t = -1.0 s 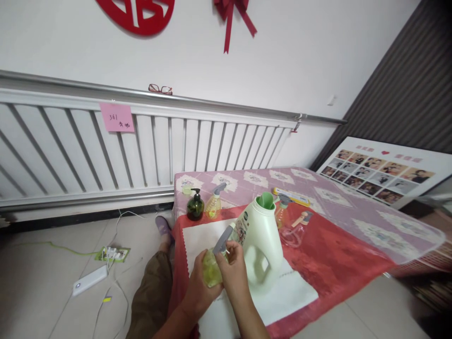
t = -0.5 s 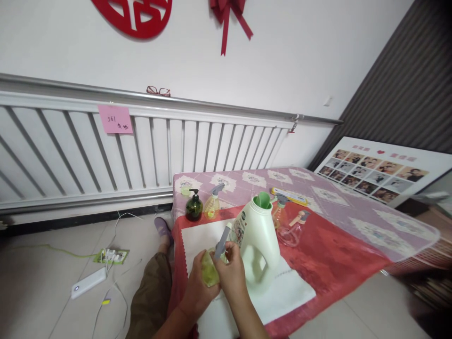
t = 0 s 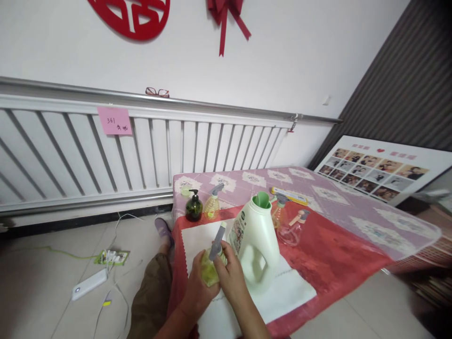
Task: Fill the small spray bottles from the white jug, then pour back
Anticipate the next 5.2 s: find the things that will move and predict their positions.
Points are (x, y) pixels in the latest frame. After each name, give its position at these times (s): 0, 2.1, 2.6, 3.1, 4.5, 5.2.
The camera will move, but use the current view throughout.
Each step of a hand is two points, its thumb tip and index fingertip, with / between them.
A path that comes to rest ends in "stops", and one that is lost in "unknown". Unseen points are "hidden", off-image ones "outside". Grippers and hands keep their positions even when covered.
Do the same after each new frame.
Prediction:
yellow-green clear spray bottle body: (208, 269) (208, 268) (210, 249) (227, 207) (240, 189) (242, 188)
grey and pale green trigger spray head: (218, 242) (291, 276) stops
left hand: (217, 278)/(203, 251) (212, 278)/(197, 252) (217, 258)/(200, 235) (230, 219)/(219, 191) (232, 197)/(243, 173) (233, 194)/(246, 172)
right hand: (216, 254)/(215, 241) (290, 289)/(286, 283) (257, 262)/(255, 257) stops

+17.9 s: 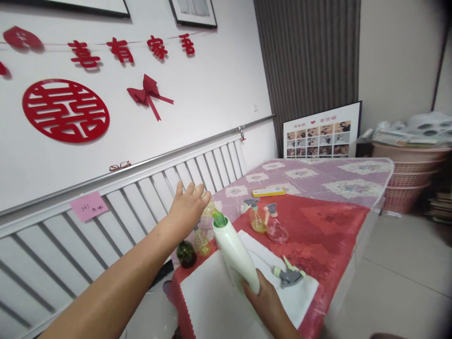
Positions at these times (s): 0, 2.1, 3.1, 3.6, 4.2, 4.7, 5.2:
yellow-green clear spray bottle body: (208, 207) hidden (213, 296) (214, 296) stops
grey and pale green trigger spray head: (290, 275) (283, 276) (287, 298) (286, 290) (221, 262) (208, 249) (207, 250)
white jug with green spout: (236, 261) (225, 257) stops
right hand: (245, 280)/(244, 276) (281, 276)/(276, 266) (279, 306)/(271, 290) (283, 296)/(282, 304) (218, 278)/(216, 284) (208, 274)/(210, 277) (206, 274)/(210, 277)

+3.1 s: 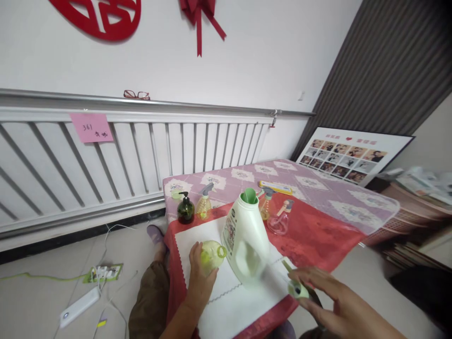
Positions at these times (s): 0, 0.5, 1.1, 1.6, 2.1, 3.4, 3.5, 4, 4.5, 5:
grey and pale green trigger spray head: (302, 288) (300, 281) (247, 238) (227, 219) (226, 220) (224, 227) (225, 225) (223, 224) (223, 220) (219, 229)
right hand: (297, 293)/(289, 277) (299, 286)/(294, 290) (243, 252)/(238, 255) (223, 241)/(225, 244) (221, 240)/(224, 244) (230, 248)/(226, 229) (231, 250)/(234, 229) (217, 232)/(215, 233) (217, 229)/(217, 226) (215, 239)/(214, 234)

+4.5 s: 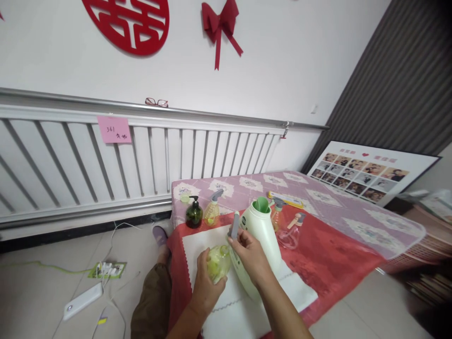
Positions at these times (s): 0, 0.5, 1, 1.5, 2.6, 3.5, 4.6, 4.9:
yellow-green clear spray bottle body: (218, 262) (218, 263) (218, 264) (218, 263) (211, 267) (217, 265) (220, 263) (220, 258)
grey and pale green trigger spray head: (234, 227) (229, 236) (232, 238) (229, 239) (221, 245) (219, 246) (219, 248) (224, 242)
left hand: (219, 278)/(208, 249) (219, 279)/(209, 250) (219, 278)/(209, 250) (219, 277)/(209, 250) (212, 274)/(208, 251) (221, 257)/(221, 244) (223, 258)/(226, 249) (222, 253)/(223, 248)
right hand: (228, 236)/(227, 232) (226, 246)/(224, 241) (227, 248)/(224, 242) (224, 249)/(222, 243) (216, 252)/(222, 253) (215, 258)/(220, 250) (217, 261)/(219, 254) (216, 258)/(218, 250)

